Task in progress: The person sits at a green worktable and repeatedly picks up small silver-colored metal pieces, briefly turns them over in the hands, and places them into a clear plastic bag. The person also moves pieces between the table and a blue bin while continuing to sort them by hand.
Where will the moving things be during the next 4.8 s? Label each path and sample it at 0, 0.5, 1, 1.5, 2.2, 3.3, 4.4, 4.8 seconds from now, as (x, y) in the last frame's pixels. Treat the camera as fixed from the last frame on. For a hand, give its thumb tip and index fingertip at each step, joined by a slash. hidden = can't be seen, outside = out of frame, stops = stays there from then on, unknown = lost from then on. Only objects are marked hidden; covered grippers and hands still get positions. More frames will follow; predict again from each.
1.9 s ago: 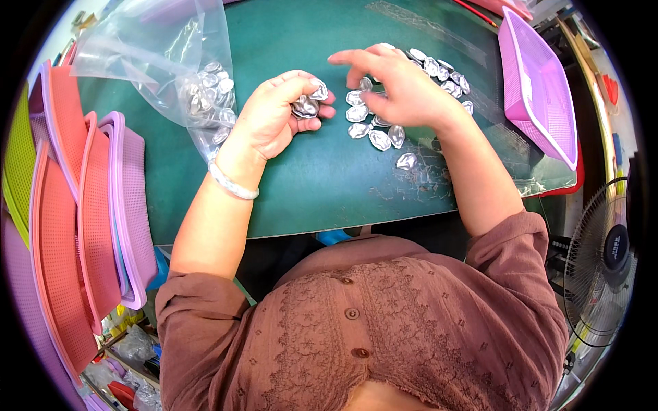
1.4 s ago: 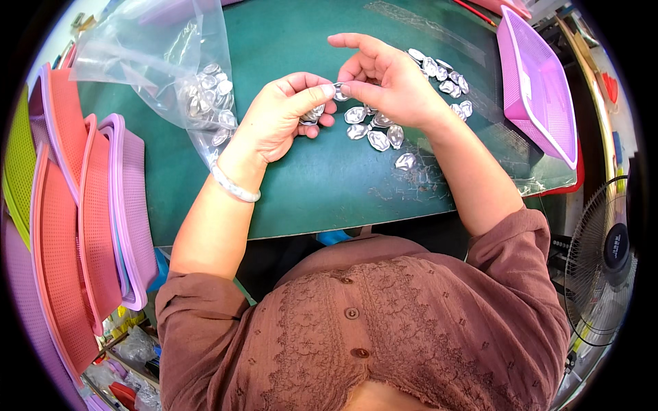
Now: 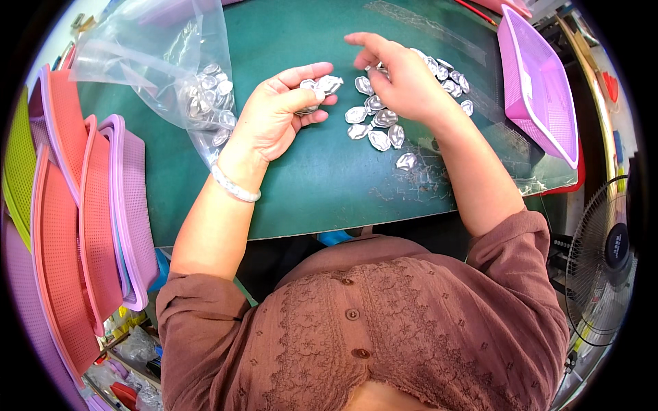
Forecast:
handful of silver metal pieces: (309, 98) (294, 100) (310, 113) (308, 111) (305, 106) (305, 106) hidden hidden
silver oval metal piece: (329, 84) (315, 79) hidden hidden hidden hidden hidden hidden
silver oval metal piece: (364, 85) (368, 90) (346, 77) (338, 76) (333, 77) (328, 93) hidden hidden
left hand: (320, 93)/(329, 70) (297, 75)/(307, 70) (322, 82)/(334, 88) (322, 81)/(328, 85) (316, 78)/(323, 75) (315, 78)/(328, 71) (92, 72)/(116, 53) (148, 29)/(171, 7)
right hand: (375, 72)/(354, 40) (370, 85)/(352, 52) (355, 67)/(347, 43) (354, 65)/(342, 44) (351, 69)/(341, 41) (350, 84)/(338, 52) (358, 95)/(338, 82) (356, 94)/(334, 84)

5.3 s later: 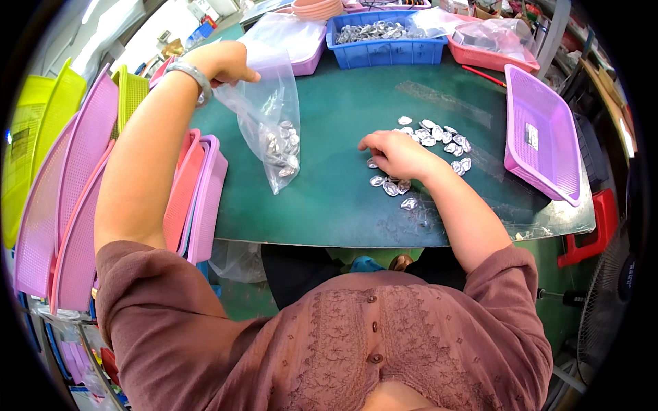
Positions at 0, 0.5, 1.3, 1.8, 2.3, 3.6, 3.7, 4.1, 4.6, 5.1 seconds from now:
silver oval metal piece: (372, 162) (372, 162) (363, 143) (355, 143) (357, 141) hidden hidden (338, 163) hidden hidden
silver oval metal piece: hidden hidden hidden hidden hidden (368, 150) (368, 150) (366, 143) (365, 148) (348, 161)
left hand: (254, 79)/(228, 81) (275, 87)/(272, 87) (359, 138)/(364, 142) (351, 140)/(358, 143) (355, 144)/(360, 131) (360, 149)/(360, 152) (360, 148)/(360, 151) (357, 143)/(358, 147) (358, 150)/(364, 137) (354, 144)/(360, 148)
right hand: (379, 158)/(364, 148) (378, 155)/(363, 144) (370, 138)/(365, 124) (375, 137)/(369, 128) (374, 139)/(370, 118) (373, 143)/(368, 121) (374, 143)/(368, 122) (376, 144)/(367, 118) (388, 154)/(368, 125) (380, 150)/(369, 119)

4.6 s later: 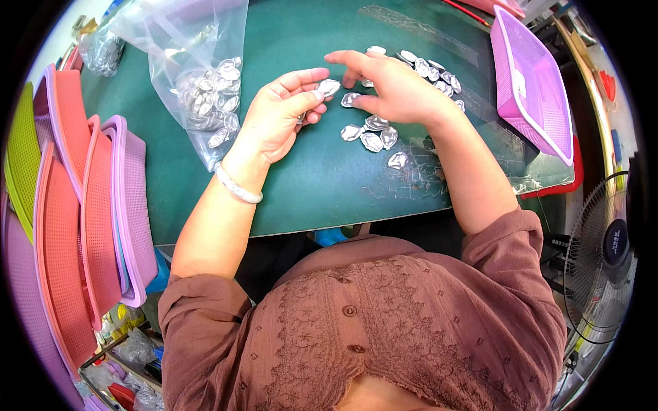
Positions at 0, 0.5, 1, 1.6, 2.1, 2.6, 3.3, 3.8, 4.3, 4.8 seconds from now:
silver oval metal piece: (328, 88) (307, 110) (307, 115) (307, 108) hidden hidden hidden hidden hidden hidden
silver oval metal piece: (351, 100) (341, 92) (335, 87) (329, 86) (321, 86) hidden hidden hidden hidden hidden
silver oval metal piece: (351, 133) (351, 133) (351, 133) (351, 133) (351, 133) (346, 124) (340, 113) (342, 113) (331, 94) (323, 92)
handful of silver metal pieces: hidden hidden hidden hidden (310, 98) (299, 104) hidden hidden (307, 121) (311, 104)
left hand: (320, 92)/(325, 75) (313, 86)/(321, 89) (320, 86)/(326, 92) (316, 87)/(322, 80) (313, 84)/(316, 65) (300, 81)/(308, 80) (335, 127)/(329, 104) (333, 120)/(327, 112) (323, 90)/(333, 95) (306, 81)/(328, 74)
right hand: (359, 95)/(331, 57) (350, 91)/(331, 50) (346, 79)/(331, 45) (343, 90)/(320, 41) (354, 116)/(336, 76) (355, 123)/(331, 97) (356, 107)/(333, 85) (351, 101)/(329, 76) (347, 87)/(330, 55) (379, 115)/(347, 80)

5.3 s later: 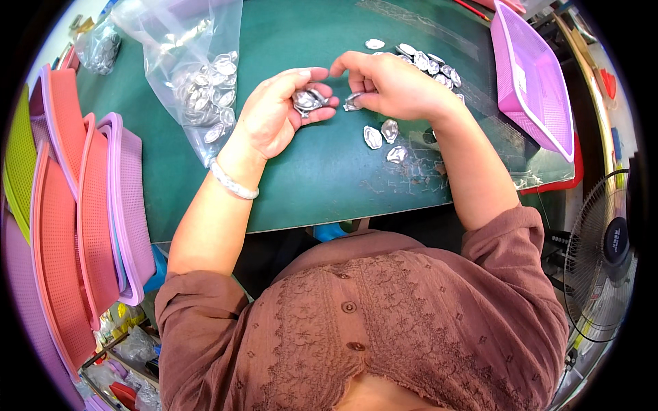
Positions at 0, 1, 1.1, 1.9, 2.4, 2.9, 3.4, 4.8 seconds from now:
silver oval metal piece: (353, 102) (332, 85) (332, 85) (313, 90) hidden hidden hidden hidden
silver oval metal piece: hidden hidden hidden (343, 97) (335, 83) (329, 79) (327, 80) hidden
silver oval metal piece: hidden (377, 99) (377, 99) (377, 99) (377, 99) (377, 99) (377, 99) (332, 81)
handful of silver metal pieces: (308, 100) (302, 111) (302, 110) (302, 100) (300, 108) (299, 110) (299, 103) (306, 110)
left hand: (304, 73)/(327, 74) (316, 80)/(322, 84) (316, 81)/(322, 83) (307, 80)/(320, 74) (312, 79)/(321, 79) (313, 77)/(319, 81) (317, 86)/(319, 68) (319, 80)/(323, 83)
right hand: (363, 100)/(338, 73) (345, 74)/(331, 54) (344, 76)/(331, 53) (354, 100)/(325, 62) (350, 88)/(319, 43) (348, 70)/(334, 32) (345, 77)/(331, 34) (348, 69)/(333, 43)

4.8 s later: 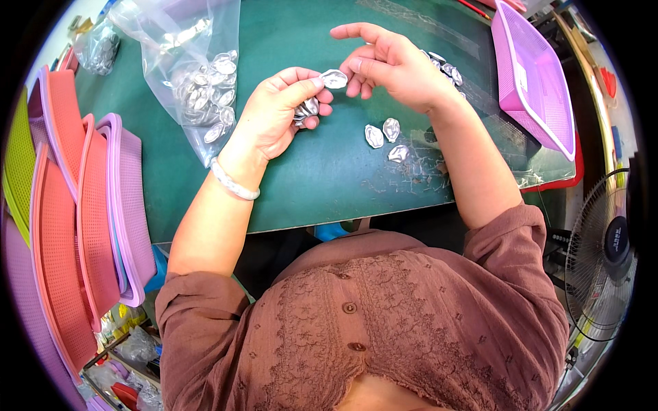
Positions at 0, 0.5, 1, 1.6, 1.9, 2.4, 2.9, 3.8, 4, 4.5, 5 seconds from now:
left hand: (319, 79)/(323, 81) (309, 71)/(321, 79) (310, 75)/(324, 76) (318, 82)/(325, 75) (318, 81)/(326, 74) (317, 80)/(325, 76) (315, 80)/(324, 75) (305, 73)/(322, 73) (304, 76)/(323, 70) (313, 76)/(323, 74) (304, 67)/(323, 75)
right hand: (349, 68)/(334, 41) (344, 72)/(334, 40) (345, 67)/(336, 39) (341, 77)/(330, 45) (340, 82)/(328, 48) (338, 85)/(326, 51) (340, 84)/(325, 50) (339, 79)/(328, 48) (340, 77)/(331, 48) (343, 73)/(335, 46) (345, 72)/(338, 49)

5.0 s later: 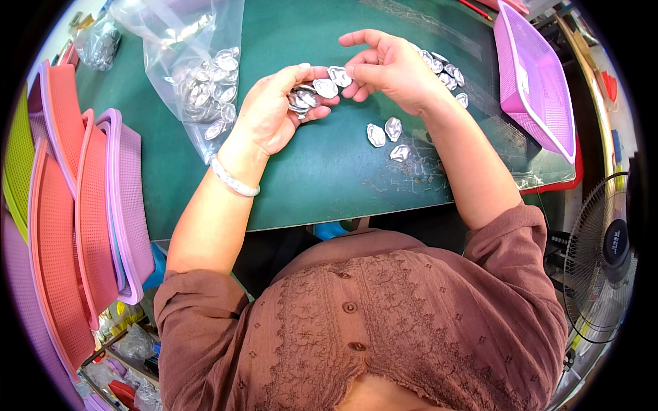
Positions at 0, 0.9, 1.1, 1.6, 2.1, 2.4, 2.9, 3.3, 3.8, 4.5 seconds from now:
silver oval metal piece: (376, 135) (376, 135) (376, 135) (376, 135) (376, 135) (376, 135) (376, 135) (376, 135) (376, 135) (365, 113)
handful of silver metal pieces: (305, 99) (312, 103) (311, 106) (317, 95) (320, 93) (316, 91) (316, 99) (317, 97) (319, 93) (297, 106)
left hand: (306, 65)/(326, 73) (323, 83)/(330, 79) (322, 85)/(327, 79) (298, 55)/(336, 68) (307, 84)/(338, 67) (317, 85)/(332, 69) (310, 74)/(333, 75) (303, 68)/(335, 72) (299, 57)/(332, 72) (312, 84)/(323, 72)
right hand: (348, 70)/(341, 47) (345, 79)/(333, 49) (346, 78)/(336, 52) outside (356, 47)/(344, 31) (346, 90)/(335, 60) (345, 87)/(336, 62) (355, 77)/(346, 52) (355, 79)/(340, 48) (374, 122)/(329, 81)

